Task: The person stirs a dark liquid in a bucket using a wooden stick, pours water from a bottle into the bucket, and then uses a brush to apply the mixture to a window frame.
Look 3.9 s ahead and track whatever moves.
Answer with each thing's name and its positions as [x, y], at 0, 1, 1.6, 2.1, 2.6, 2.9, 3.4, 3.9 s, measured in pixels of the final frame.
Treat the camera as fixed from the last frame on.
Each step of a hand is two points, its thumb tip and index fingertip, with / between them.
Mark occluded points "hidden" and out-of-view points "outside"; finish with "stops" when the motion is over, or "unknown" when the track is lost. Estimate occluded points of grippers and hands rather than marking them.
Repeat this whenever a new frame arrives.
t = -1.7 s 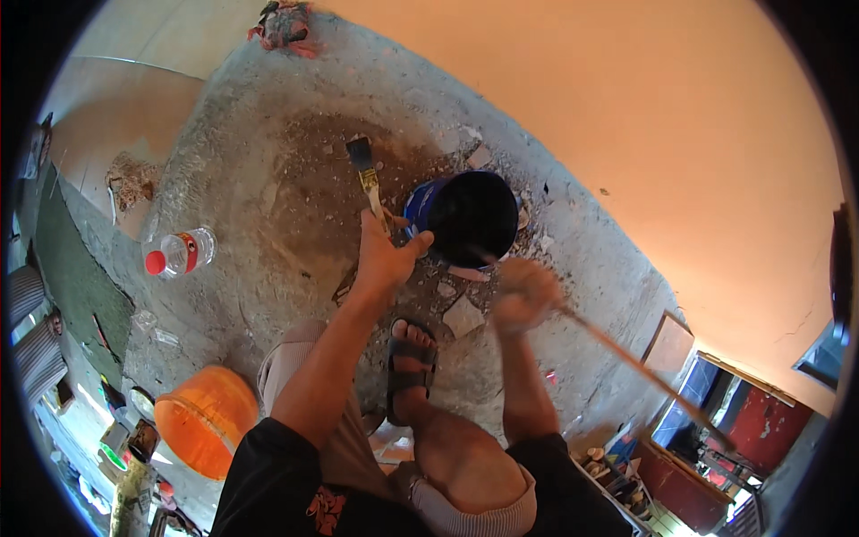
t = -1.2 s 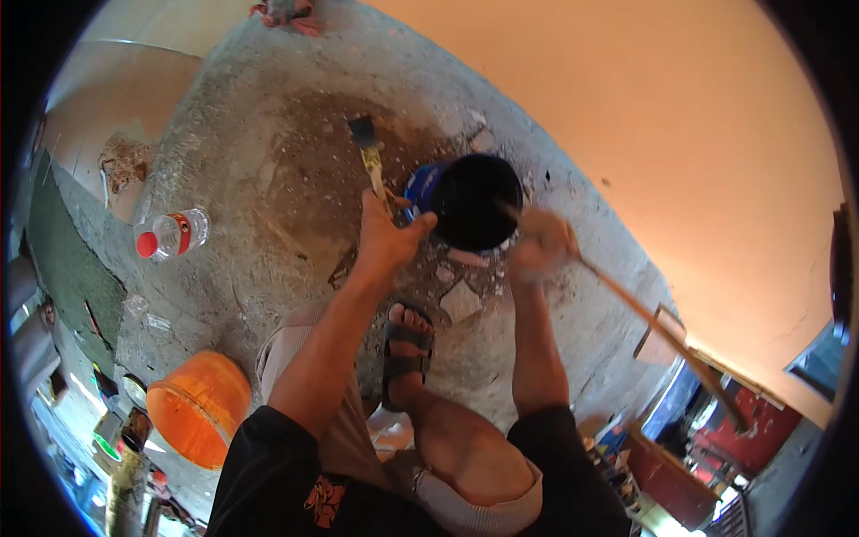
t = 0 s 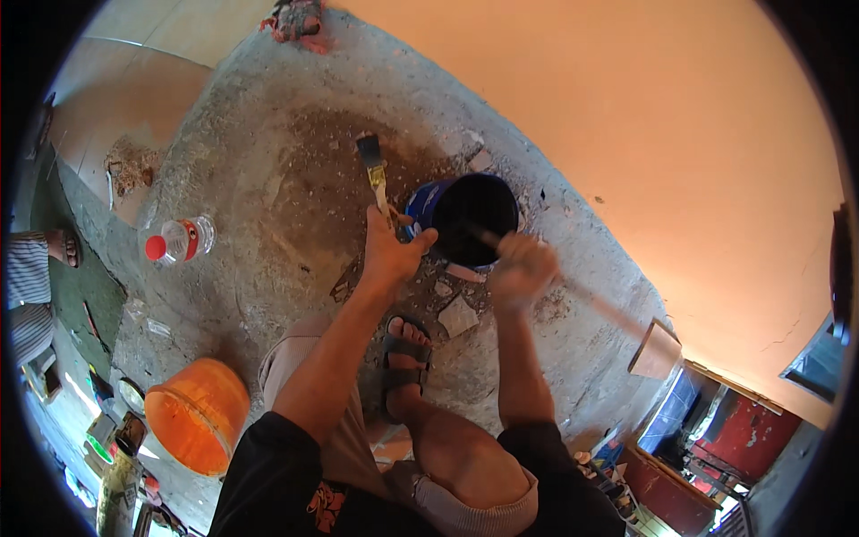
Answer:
long wooden stick: [570, 286] [578, 277] [549, 326] [577, 310] [568, 305] [628, 317] [698, 303] [669, 292]
right hand: [533, 243]/[519, 264] [521, 221]/[512, 227] [512, 244]/[505, 259] [523, 252]/[512, 270] [503, 238]/[495, 248] [604, 275]/[585, 297] [780, 324]/[745, 353] [708, 276]/[675, 305]

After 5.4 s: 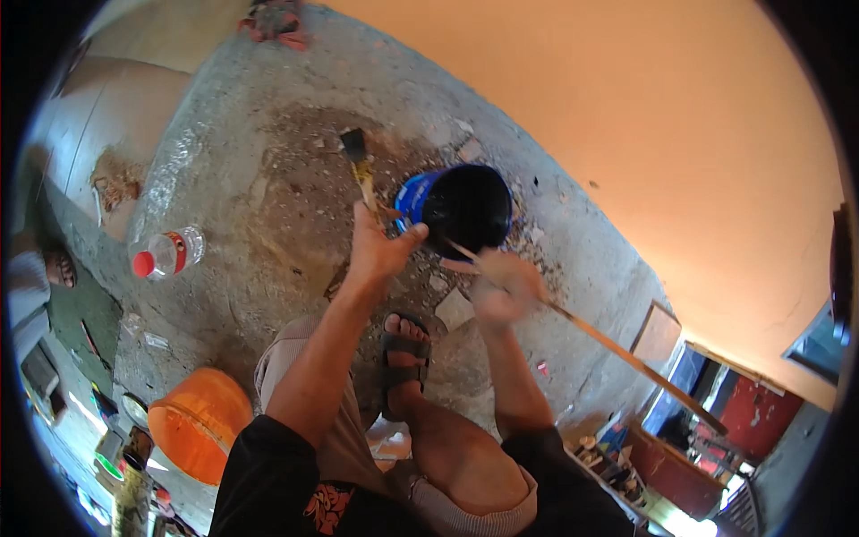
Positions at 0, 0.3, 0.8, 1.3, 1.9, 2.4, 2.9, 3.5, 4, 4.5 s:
long wooden stick: [570, 318] [569, 319] [581, 260] [580, 312] [561, 319] [582, 254] [580, 266] [574, 320] [581, 310] [577, 290]
right hand: [528, 238]/[515, 263] [538, 249]/[515, 272] [522, 239]/[506, 254] [535, 236]/[519, 257] [508, 235]/[505, 253] [514, 226]/[504, 249] [531, 231]/[512, 245] [539, 242]/[519, 259] [532, 234]/[523, 256] [523, 235]/[510, 256]

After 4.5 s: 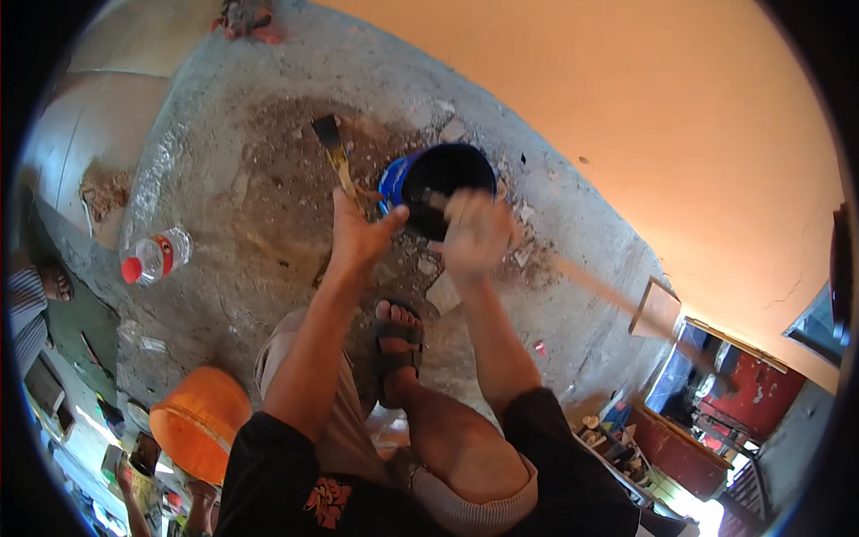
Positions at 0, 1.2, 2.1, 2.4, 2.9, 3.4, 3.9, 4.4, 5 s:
long wooden stick: [566, 268] [579, 228] [575, 218] [586, 199] [524, 146] [567, 179] [577, 257] [567, 198] [581, 236]
right hand: [508, 213]/[495, 235] [499, 194]/[491, 207] [460, 199]/[462, 208] [509, 186]/[496, 207] [437, 167]/[435, 194] [499, 166]/[495, 191] [491, 197]/[487, 218] [483, 179]/[484, 196] [518, 204]/[507, 223]

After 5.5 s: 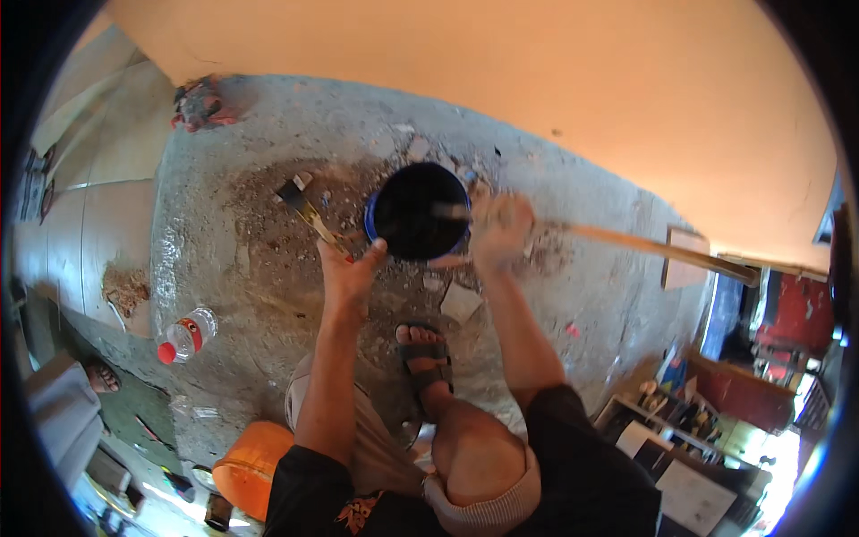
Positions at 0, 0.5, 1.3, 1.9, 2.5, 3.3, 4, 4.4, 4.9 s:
long wooden stick: [570, 228] [568, 257] [559, 272] [566, 232] [610, 237] [600, 184] [581, 200] [588, 205] [598, 212]
paintbrush with black bristles: [310, 215] [307, 217] [311, 217] [312, 216] [305, 206] [394, 229] [431, 232] [408, 229] [410, 223]
left hand: [379, 238]/[343, 223] [377, 239]/[339, 222] [382, 238]/[345, 227] [382, 237]/[347, 232] [314, 234]/[324, 250] [378, 254]/[393, 259] [417, 254]/[419, 252] [396, 249]/[392, 255] [390, 245]/[385, 242]
right hand: [484, 206]/[478, 229] [464, 222]/[462, 234] [466, 214]/[469, 225] [473, 196]/[477, 212] [584, 205]/[573, 233] [598, 142]/[590, 187] [644, 167]/[634, 212] [665, 177]/[651, 221] [578, 181]/[575, 218]

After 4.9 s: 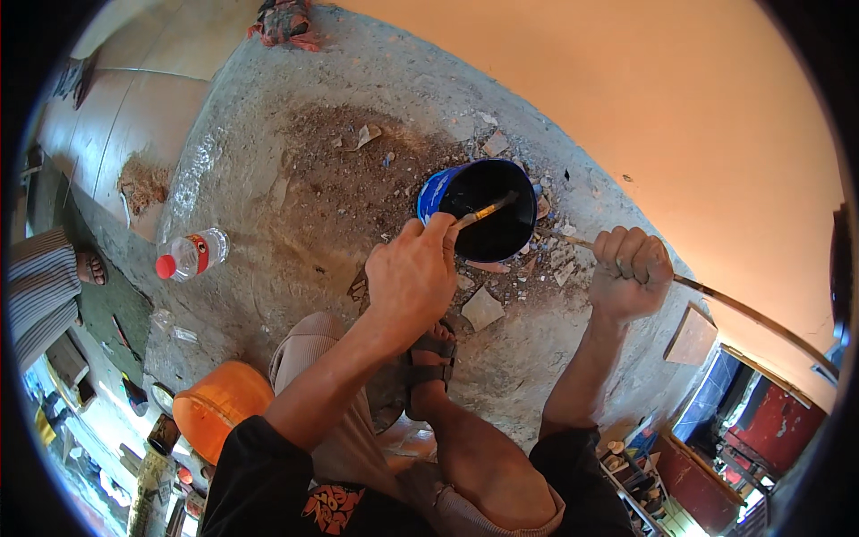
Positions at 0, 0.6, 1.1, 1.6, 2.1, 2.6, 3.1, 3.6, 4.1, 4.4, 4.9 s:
long wooden stick: [664, 275] [650, 263] [639, 269] [653, 271] [650, 274] [644, 287] [661, 292] [655, 280] [655, 272] [646, 242] [650, 228]
paintbrush with black bristles: [476, 216] [476, 225] [458, 221] [479, 228] [474, 230] [464, 226] [467, 223] [453, 205] [456, 208] [459, 232] [458, 239]
left hand: [450, 231]/[443, 226] [443, 229]/[434, 242] [435, 229]/[425, 239] [450, 234]/[441, 243] [454, 236]/[445, 244] [447, 235]/[439, 238] [443, 241]/[436, 233] [429, 224]/[420, 216] [431, 226]/[417, 221] [436, 251]/[423, 246] [435, 260]/[425, 254]
right hand: [659, 239]/[640, 272] [701, 270]/[675, 278] [723, 298]/[694, 307] [663, 253]/[635, 264] [693, 281]/[660, 285] [714, 312]/[683, 317] [674, 272]/[646, 287] [654, 248]/[628, 266] [628, 230]/[617, 253] [604, 191]/[592, 223] [612, 197]/[588, 216]

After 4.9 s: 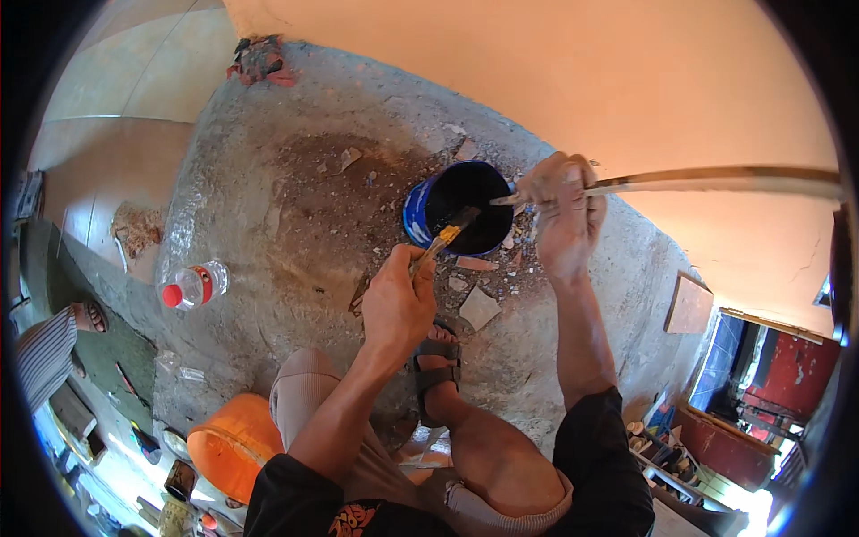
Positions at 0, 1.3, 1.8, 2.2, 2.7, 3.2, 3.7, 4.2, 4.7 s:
long wooden stick: [611, 185] [631, 222] [611, 150] [638, 177] [657, 261] [614, 290] [546, 263] [525, 255] [522, 254]
paintbrush with black bristles: [446, 236] [440, 236] [435, 232] [430, 231] [431, 239] [432, 238] [428, 238] [429, 240] [444, 240]
right hand: [572, 165]/[555, 188] [602, 190]/[591, 220] [540, 164]/[544, 193] [571, 170]/[570, 192] [650, 233]/[630, 241] [641, 284]/[627, 282] [580, 285]/[568, 286] [545, 290]/[532, 291] [532, 288]/[549, 280]

